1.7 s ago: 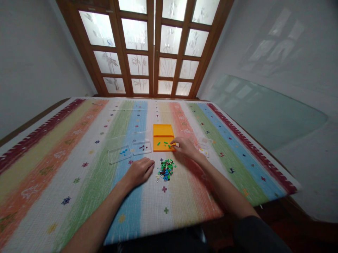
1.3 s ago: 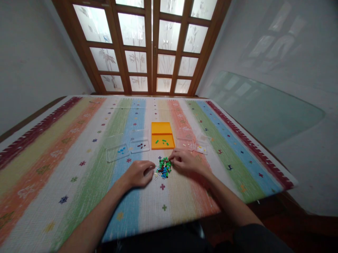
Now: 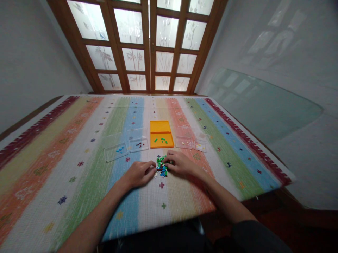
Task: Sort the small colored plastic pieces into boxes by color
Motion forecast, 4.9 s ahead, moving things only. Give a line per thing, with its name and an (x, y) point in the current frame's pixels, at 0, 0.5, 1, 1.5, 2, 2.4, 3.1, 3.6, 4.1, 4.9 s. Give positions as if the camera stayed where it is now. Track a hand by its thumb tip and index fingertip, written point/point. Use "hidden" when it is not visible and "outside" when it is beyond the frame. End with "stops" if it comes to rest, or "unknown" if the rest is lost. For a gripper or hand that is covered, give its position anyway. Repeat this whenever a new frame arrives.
small pink plastic piece: hidden hidden (168, 158) (189, 142) (185, 142) hidden hidden hidden hidden hidden
small pink plastic piece: hidden hidden hidden hidden hidden hidden hidden (169, 158) (179, 144) hidden
left hand: (156, 170)/(156, 170) (155, 170)/(156, 169) (154, 166)/(150, 171) (148, 159)/(149, 160) (150, 160)/(150, 158) (151, 162)/(147, 167) (152, 162)/(147, 168) (152, 162)/(147, 168) (152, 162)/(147, 168) (153, 167)/(151, 172)
right hand: (166, 165)/(163, 165) (166, 166)/(164, 167) (169, 160)/(168, 161) (191, 143)/(190, 143) (186, 142)/(184, 140) (172, 159)/(167, 159) (171, 159)/(169, 161) (171, 161)/(170, 161) (180, 145)/(179, 146) (180, 158)/(178, 159)

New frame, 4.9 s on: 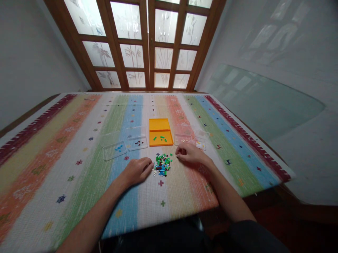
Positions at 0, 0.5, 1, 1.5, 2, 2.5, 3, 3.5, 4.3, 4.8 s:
small pale yellow plastic piece: hidden hidden hidden hidden (153, 164) (155, 161) (158, 160) (192, 139) (201, 142) hidden
left hand: (152, 165)/(150, 170) (151, 173)/(154, 172) (154, 164)/(154, 167) (152, 173)/(153, 175) (152, 166)/(153, 167) (154, 162)/(156, 162) (155, 164)/(157, 163) (153, 162)/(154, 164) (153, 162)/(153, 165) (153, 168)/(156, 167)
right hand: (179, 156)/(177, 157) (170, 159)/(167, 160) (155, 166)/(156, 167) (160, 167)/(161, 167) (159, 168)/(160, 168) (155, 163)/(156, 164) (156, 162)/(158, 164) (192, 139)/(194, 142) (201, 142)/(199, 144) (182, 148)/(181, 152)

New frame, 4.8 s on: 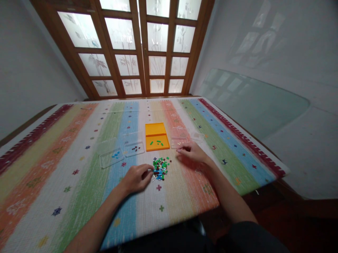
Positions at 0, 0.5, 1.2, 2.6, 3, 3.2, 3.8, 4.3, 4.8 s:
small blue plastic piece: hidden (155, 174) (157, 170) (110, 156) stops
left hand: (151, 173)/(153, 172) (151, 177)/(152, 178) (157, 174)/(158, 172) (109, 157)/(112, 157) (109, 156)/(114, 156) (134, 164)/(139, 163) (156, 174)/(157, 173) (157, 174)/(162, 170) (159, 175)/(161, 173)
right hand: (178, 151)/(178, 155) (161, 177)/(159, 178) (157, 170)/(158, 172) (164, 162)/(161, 162) (166, 159)/(163, 160) (165, 166)/(161, 166) (165, 170)/(161, 172) (165, 170)/(161, 172) (166, 169)/(164, 172)

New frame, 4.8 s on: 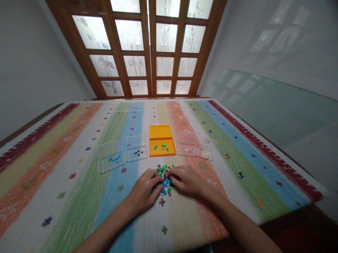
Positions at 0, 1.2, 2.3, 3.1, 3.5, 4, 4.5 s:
small blue plastic piece: hidden hidden (159, 180) (115, 157) (113, 158) hidden hidden
left hand: (163, 186)/(166, 183) (165, 186)/(167, 189) (161, 184)/(162, 186) (116, 157)/(116, 160) (110, 156)/(115, 155) (155, 181)/(157, 182) (154, 184)/(158, 182)
right hand: (171, 179)/(168, 182) (172, 176)/(171, 180) (174, 173)/(171, 176) stops

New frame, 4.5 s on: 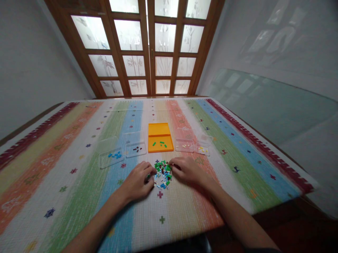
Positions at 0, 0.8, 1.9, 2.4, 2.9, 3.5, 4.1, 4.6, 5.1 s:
small blue plastic piece: hidden hidden hidden hidden (157, 171) (128, 154) (108, 154) hidden hidden
left hand: (152, 178)/(156, 177) (154, 179)/(159, 178) (156, 178)/(159, 182) (156, 177)/(157, 180) (153, 177)/(157, 180) (128, 155)/(128, 156) (107, 155)/(108, 156) (134, 159)/(137, 158) (157, 175)/(159, 174)

